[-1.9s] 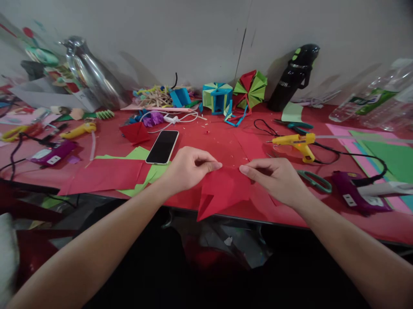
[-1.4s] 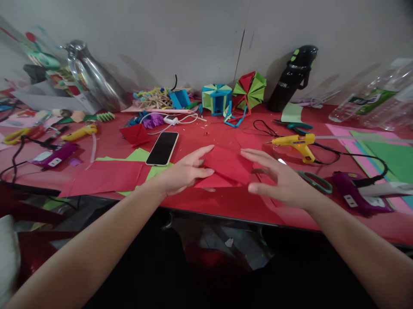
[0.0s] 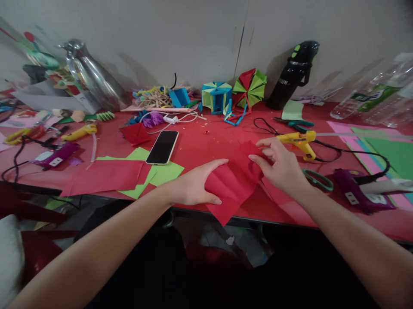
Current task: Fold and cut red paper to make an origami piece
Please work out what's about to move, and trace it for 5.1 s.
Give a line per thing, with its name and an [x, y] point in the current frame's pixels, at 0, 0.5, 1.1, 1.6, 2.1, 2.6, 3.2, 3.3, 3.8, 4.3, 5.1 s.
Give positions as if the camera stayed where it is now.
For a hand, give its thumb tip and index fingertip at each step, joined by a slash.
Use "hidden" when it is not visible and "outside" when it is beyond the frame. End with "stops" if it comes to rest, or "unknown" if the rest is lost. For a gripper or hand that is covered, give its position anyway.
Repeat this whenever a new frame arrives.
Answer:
creased red origami paper: [234, 179] [229, 171] [227, 167] [226, 170] [232, 172] [239, 170] [238, 176] [238, 176] [238, 177] [237, 177] [240, 174]
left hand: [223, 203]/[229, 160] [225, 186]/[227, 152] [228, 179]/[228, 153] [224, 168]/[228, 155] [223, 168]/[227, 161] [224, 171]/[229, 166] [224, 174]/[227, 171] [223, 174]/[227, 169] [221, 180]/[227, 167] [221, 179]/[227, 176] [228, 179]/[224, 174]
right hand: [251, 157]/[253, 149] [243, 172]/[236, 173] [237, 176]/[226, 172] [236, 177]/[226, 175] [243, 173]/[234, 164] [239, 171]/[243, 161] [238, 170]/[246, 166] [238, 170]/[246, 166] [239, 171]/[247, 168] [238, 170]/[246, 168] [243, 168]/[241, 161]

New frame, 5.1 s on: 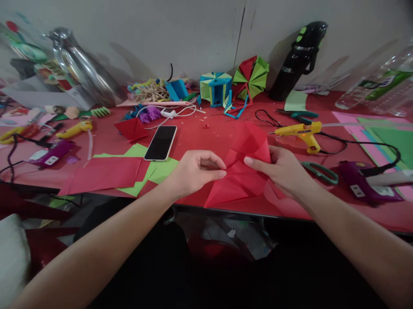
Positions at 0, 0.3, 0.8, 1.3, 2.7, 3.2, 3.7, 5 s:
creased red origami paper: [241, 169] [239, 166] [236, 163] [237, 164] [232, 161] [231, 158] [237, 158] [227, 159]
left hand: [229, 174]/[224, 170] [228, 172]/[222, 166] [232, 168]/[223, 161] [232, 175]/[222, 171] [229, 170]/[216, 169] [224, 166]/[205, 167] [213, 159]/[221, 162] [213, 155]/[216, 151]
right hand: [244, 162]/[243, 155] [245, 166]/[242, 157] [240, 164]/[238, 155] [243, 163]/[241, 151] [252, 162]/[251, 146] [255, 161]/[249, 147] [258, 158]/[254, 160] [234, 170]/[241, 172]

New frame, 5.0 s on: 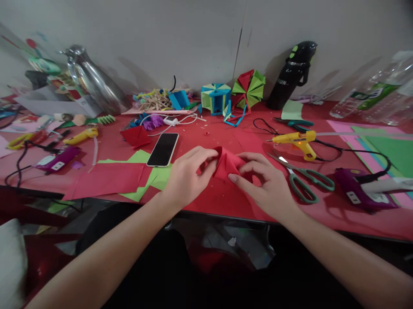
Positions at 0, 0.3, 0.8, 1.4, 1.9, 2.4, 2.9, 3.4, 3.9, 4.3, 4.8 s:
creased red origami paper: [226, 166] [227, 164] [227, 169] [227, 169] [226, 163] [228, 162] [226, 160] [228, 163] [226, 161] [226, 167] [241, 164]
left hand: [214, 162]/[217, 159] [224, 168]/[228, 163] [228, 167]/[225, 173] [217, 156]/[216, 163] [217, 158]/[215, 151] [225, 167]/[219, 152] [223, 162]/[222, 156] [226, 165]/[224, 158] [232, 171]/[228, 160] [219, 155]/[223, 153] [207, 149]/[209, 147]
right hand: [233, 177]/[240, 179] [231, 178]/[236, 178] [235, 174]/[240, 179] [233, 189]/[237, 177] [244, 164]/[241, 164] [239, 169]/[253, 180] [236, 173]/[238, 177] [239, 170]/[240, 173] [233, 178]/[228, 173] [238, 171]/[233, 174] [246, 163]/[244, 166]

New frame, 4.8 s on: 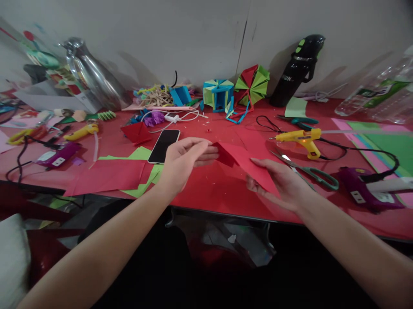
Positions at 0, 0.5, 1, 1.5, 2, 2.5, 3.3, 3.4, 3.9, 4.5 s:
creased red origami paper: [244, 161] [239, 143] [236, 164] [236, 169] [239, 171] [239, 168] [233, 176] [234, 177] stops
left hand: [210, 145]/[212, 144] [221, 159]/[209, 169] [233, 173]/[230, 172] [236, 174]/[234, 169] [236, 181]/[229, 176] [224, 171]/[224, 175] [221, 171]/[229, 173] [222, 173]/[230, 172] [223, 175]/[231, 171] [229, 179]/[233, 177]
right hand: [250, 160]/[247, 163] [272, 143]/[253, 160] [247, 166]/[243, 161] [249, 160]/[250, 163] [246, 163]/[243, 166] [253, 161]/[248, 159] [239, 173]/[241, 161] [241, 173]/[241, 164] [239, 188]/[233, 177] [239, 181]/[233, 181]

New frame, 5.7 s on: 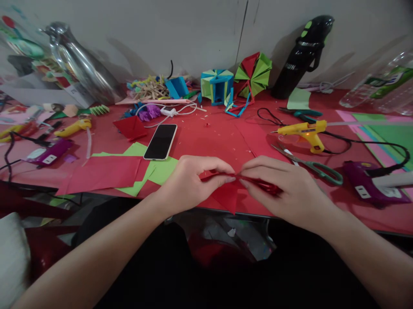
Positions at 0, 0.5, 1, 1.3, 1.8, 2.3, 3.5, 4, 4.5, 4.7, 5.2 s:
creased red origami paper: [234, 184] [236, 187] [236, 187] [238, 187] [237, 179] [237, 169] [233, 150] [238, 148] stops
left hand: [232, 177]/[236, 177] [235, 180]/[238, 180] [235, 180]/[239, 180] [237, 183]/[241, 180] [226, 168]/[228, 170] [223, 157]/[220, 162] [215, 146]/[211, 151] [221, 149]/[215, 157] stops
right hand: [247, 183]/[239, 183] [244, 181]/[248, 189] [244, 181]/[250, 189] [244, 182]/[248, 189] [245, 183]/[240, 175] [253, 160]/[258, 170] [261, 148]/[264, 140] [265, 145]/[267, 133] [268, 143]/[268, 158] [273, 143]/[278, 163] [268, 143]/[263, 151]

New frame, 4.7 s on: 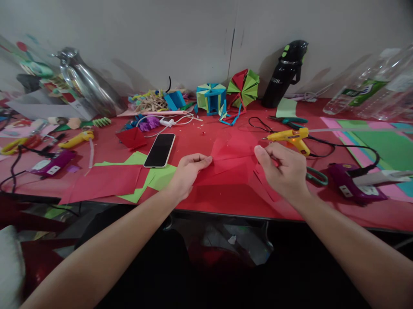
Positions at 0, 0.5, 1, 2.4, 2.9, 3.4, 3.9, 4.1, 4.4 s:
creased red origami paper: [232, 156] [230, 156] [219, 160] [225, 177] [227, 176] [226, 176] [228, 175] [228, 176] [226, 178]
left hand: [215, 158]/[211, 165] [213, 156]/[209, 163] [199, 148]/[201, 151] [215, 168]/[210, 173] [214, 169]/[209, 175] [216, 171]/[209, 179] [210, 158]/[211, 172] [224, 170]/[209, 181] [223, 174]/[200, 184]
right hand: [258, 150]/[264, 167] [255, 150]/[252, 157] [253, 172]/[250, 171] [238, 167]/[238, 166] [242, 161]/[256, 179] [241, 164]/[256, 178] [244, 161]/[255, 175] [241, 162]/[250, 176] [239, 166]/[255, 180]

